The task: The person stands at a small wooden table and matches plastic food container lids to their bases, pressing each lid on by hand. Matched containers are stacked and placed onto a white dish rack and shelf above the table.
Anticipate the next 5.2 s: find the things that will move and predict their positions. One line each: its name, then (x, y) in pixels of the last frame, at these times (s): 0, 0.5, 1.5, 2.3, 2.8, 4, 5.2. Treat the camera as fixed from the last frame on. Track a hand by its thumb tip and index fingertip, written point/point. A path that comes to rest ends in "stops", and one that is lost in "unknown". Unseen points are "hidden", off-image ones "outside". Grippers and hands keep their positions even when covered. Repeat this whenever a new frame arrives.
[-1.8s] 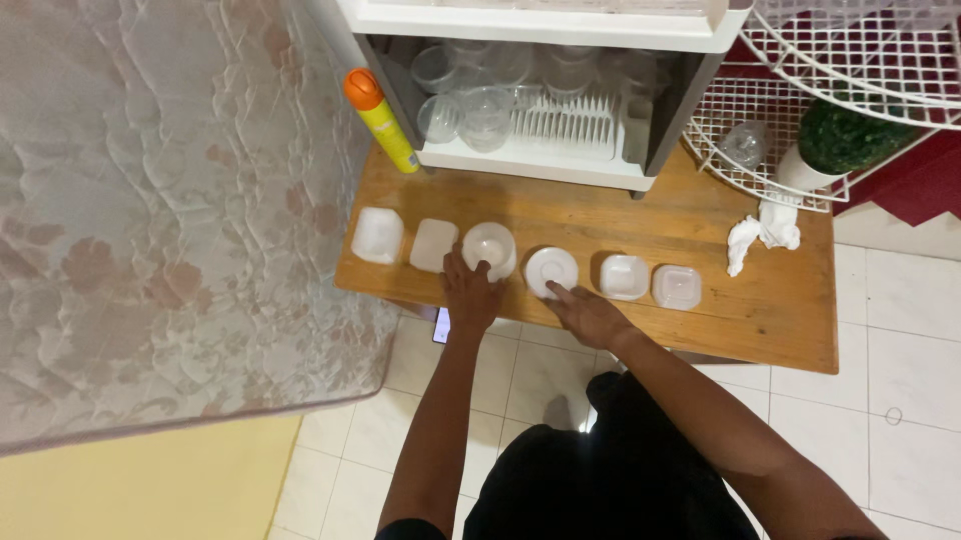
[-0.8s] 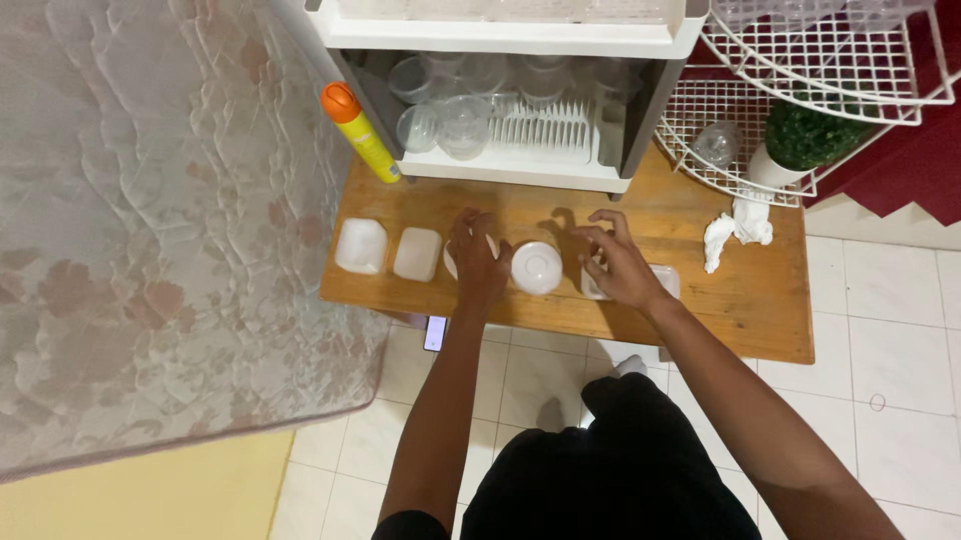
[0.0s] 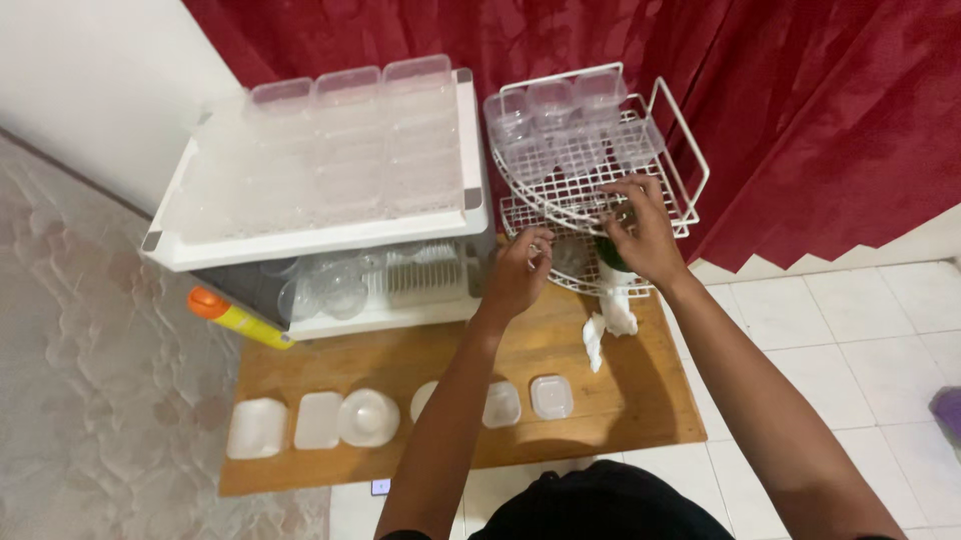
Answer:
small clear square container base: (599, 99) (599, 99) (604, 108) (581, 244) (532, 359) (518, 421) (497, 404)
small clear square lid: (599, 87) (599, 87) (604, 96) (582, 240) (532, 354) (523, 419) (521, 408)
left hand: (547, 255)/(551, 236) (595, 170)/(581, 136) (605, 147)/(591, 113) (544, 229)/(574, 223) (508, 334)/(530, 334) (493, 415)/(512, 387) (471, 384)/(488, 382)
right hand: (607, 217)/(603, 189) (632, 136)/(639, 101) (621, 108)/(622, 99) (616, 225)/(600, 215) (536, 356)/(538, 332) (536, 420)/(547, 407) (528, 406)/(535, 390)

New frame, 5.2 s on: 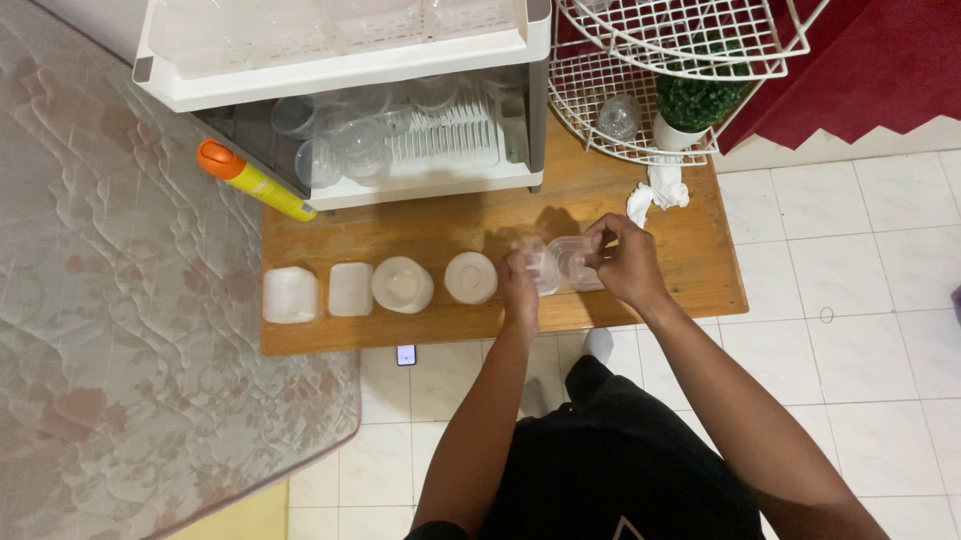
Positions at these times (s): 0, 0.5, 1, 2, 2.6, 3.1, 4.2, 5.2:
small clear square lid: (575, 258) (612, 242) (594, 258) (588, 262) (588, 265) (589, 267) (582, 277) (582, 277)
left hand: (513, 245)/(528, 247) (534, 262)/(525, 244) (536, 270)/(509, 241) (535, 292)/(531, 275) (535, 290)/(530, 293) (539, 299)/(533, 287) (336, 189)/(326, 166) outside
right hand: (580, 259)/(589, 241) (624, 247)/(629, 223) (592, 275)/(615, 239) (592, 287)/(590, 234) (596, 290)/(595, 243) (598, 294)/(596, 247) (479, 147)/(471, 107) outside

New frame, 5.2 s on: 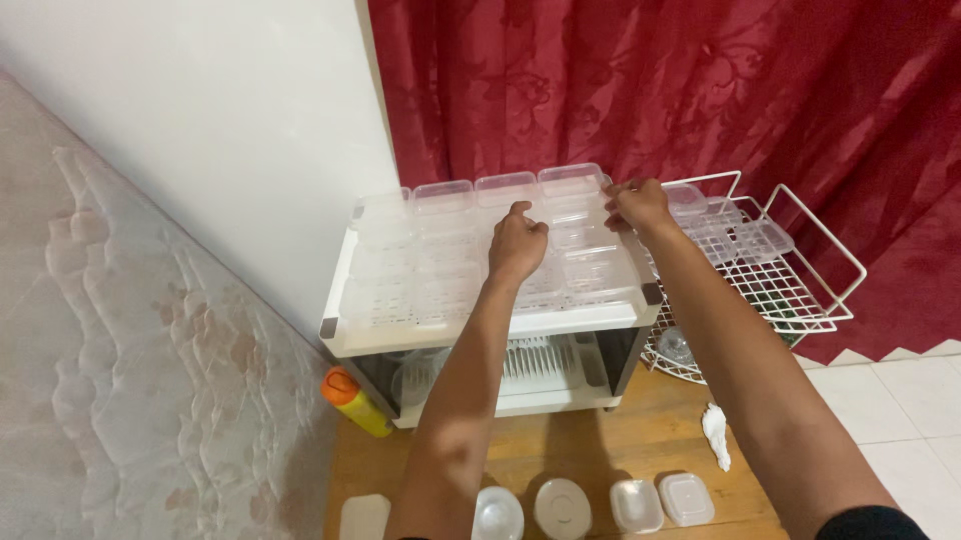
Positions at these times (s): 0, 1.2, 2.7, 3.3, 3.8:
clear rectangular lidded container: (572, 185) (509, 298) outside outside (437, 538)
left hand: (542, 227)/(527, 205) (475, 248)/(518, 256) (446, 507)/(486, 513) (416, 526)/(454, 501) (399, 521)/(426, 495)
right hand: (605, 187)/(610, 198) (534, 264)/(533, 260) outside/(455, 516) outside/(458, 514) (443, 527)/(452, 503)

